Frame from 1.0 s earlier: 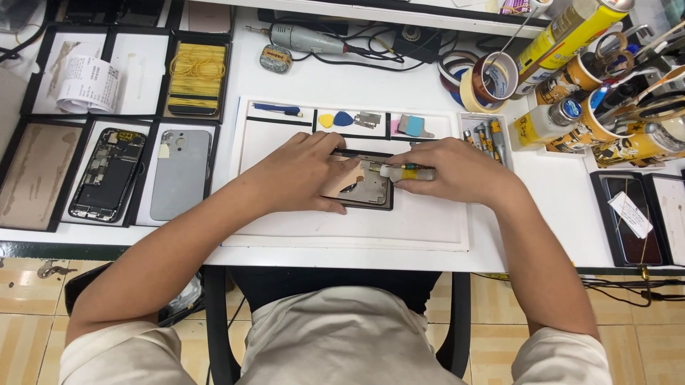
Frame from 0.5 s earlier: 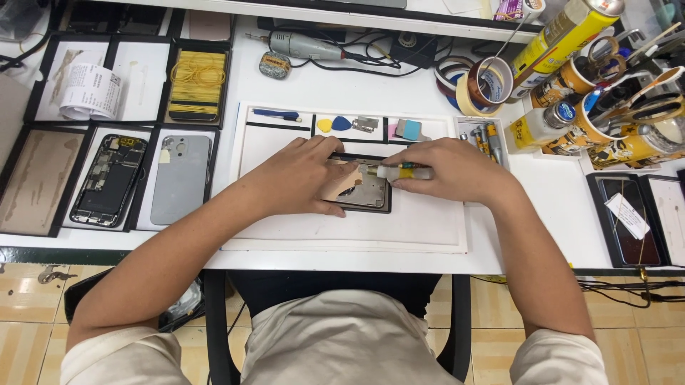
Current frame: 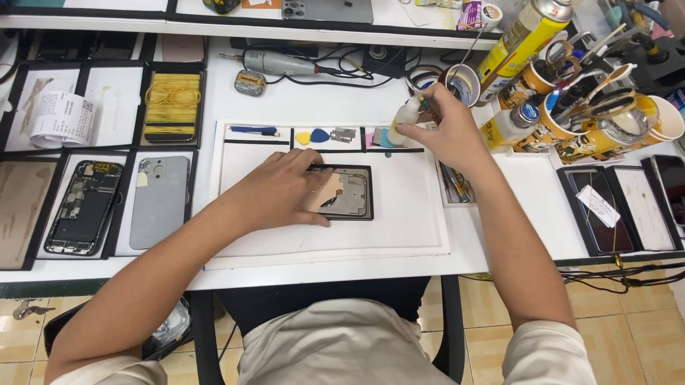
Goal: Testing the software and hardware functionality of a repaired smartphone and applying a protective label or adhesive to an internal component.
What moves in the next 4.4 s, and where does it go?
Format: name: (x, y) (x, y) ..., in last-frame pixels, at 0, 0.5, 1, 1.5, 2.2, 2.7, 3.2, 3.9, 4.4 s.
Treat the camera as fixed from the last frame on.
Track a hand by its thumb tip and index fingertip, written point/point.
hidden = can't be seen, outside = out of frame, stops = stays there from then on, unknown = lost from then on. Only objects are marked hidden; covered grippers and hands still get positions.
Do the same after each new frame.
small squeeze bottle with yellow liquid: (404, 121) (406, 155) stops
precision screwdriver with green band: (423, 104) (422, 144) (478, 122) (456, 163) hidden hidden hidden hidden hidden
right hand: (398, 133)/(415, 103) (415, 173)/(409, 132) (467, 134)/(473, 128) (453, 172)/(460, 163) (372, 188)/(352, 183) (371, 185)/(348, 185) (370, 187)/(346, 190) stops

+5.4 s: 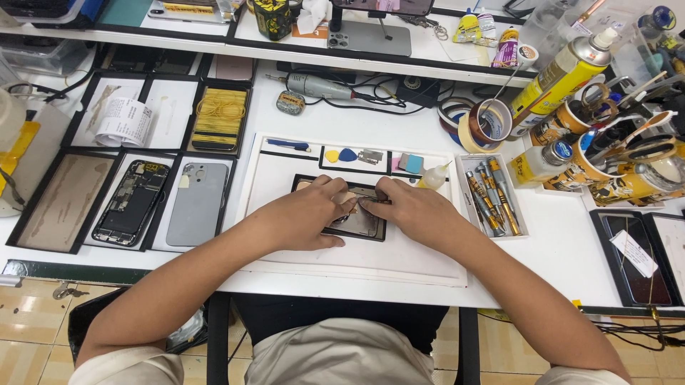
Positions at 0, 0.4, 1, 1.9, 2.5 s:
right hand: (391, 213)/(372, 212) (389, 213)/(368, 210) (394, 219)/(370, 211) (395, 218)/(370, 209) (374, 215)/(369, 204)

